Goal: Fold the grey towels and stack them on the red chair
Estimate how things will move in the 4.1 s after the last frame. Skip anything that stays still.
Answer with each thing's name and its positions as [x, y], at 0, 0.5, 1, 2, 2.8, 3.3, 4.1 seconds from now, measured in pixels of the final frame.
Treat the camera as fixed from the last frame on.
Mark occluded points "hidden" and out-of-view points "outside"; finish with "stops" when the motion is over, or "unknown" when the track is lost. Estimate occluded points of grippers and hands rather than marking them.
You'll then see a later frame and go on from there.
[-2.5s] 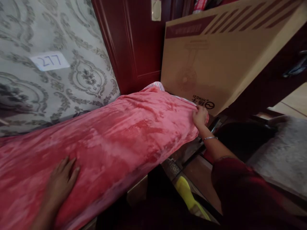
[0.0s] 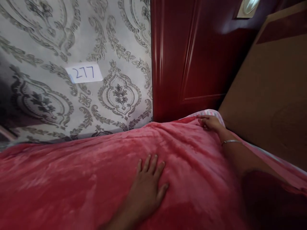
pink-red plush blanket: [122, 185] [127, 183] [133, 180] [140, 180] [130, 186] stops

